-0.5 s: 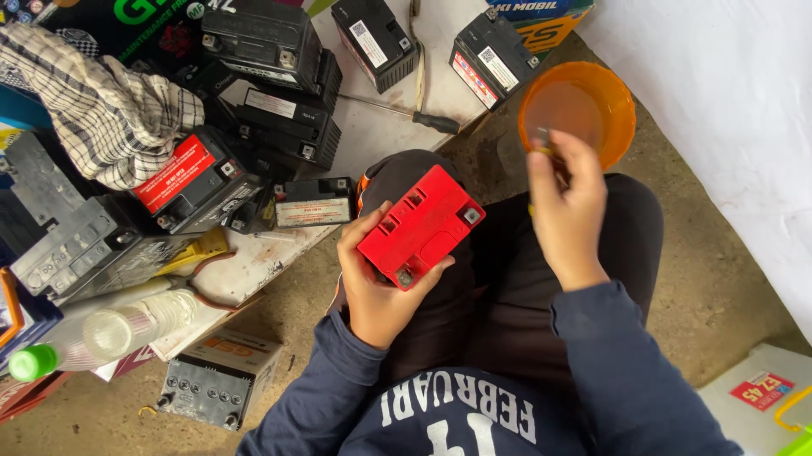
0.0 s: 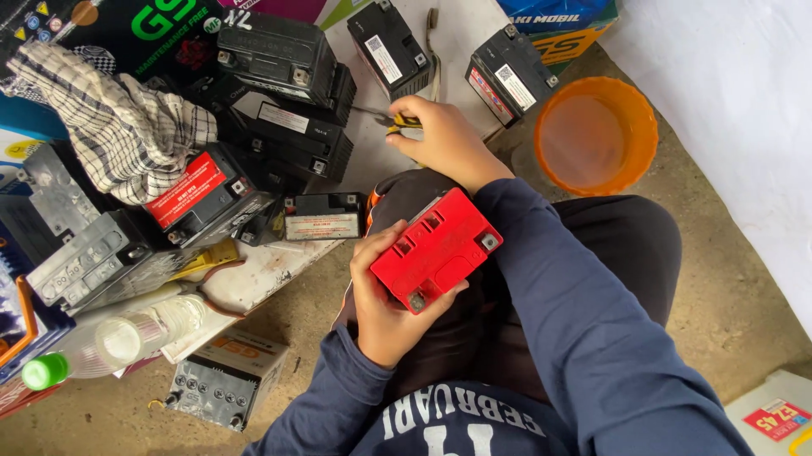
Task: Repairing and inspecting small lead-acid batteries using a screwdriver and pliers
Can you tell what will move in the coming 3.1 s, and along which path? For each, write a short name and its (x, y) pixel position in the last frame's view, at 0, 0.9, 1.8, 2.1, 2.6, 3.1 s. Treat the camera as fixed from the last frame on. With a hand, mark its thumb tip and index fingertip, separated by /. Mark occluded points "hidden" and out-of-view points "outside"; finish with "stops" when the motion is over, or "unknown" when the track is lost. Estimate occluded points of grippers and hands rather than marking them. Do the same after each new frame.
small red battery: (435, 250) (436, 248) (454, 250) (448, 255) (442, 251) (442, 251)
yellow and black pliers: (401, 123) (392, 142) stops
black-handled screwdriver: (378, 114) (450, 115) (599, 407) (575, 194) (424, 121) (409, 130)
left hand: (460, 286)/(392, 239) (459, 281)/(385, 234) (464, 289)/(408, 238) (455, 295)/(404, 247) (455, 287)/(400, 238) (451, 290)/(398, 237)
right hand: (394, 140)/(391, 109) (472, 139)/(482, 113) (687, 454)/(704, 436) (701, 229)/(673, 212) (440, 128)/(446, 121) (435, 107)/(446, 90)

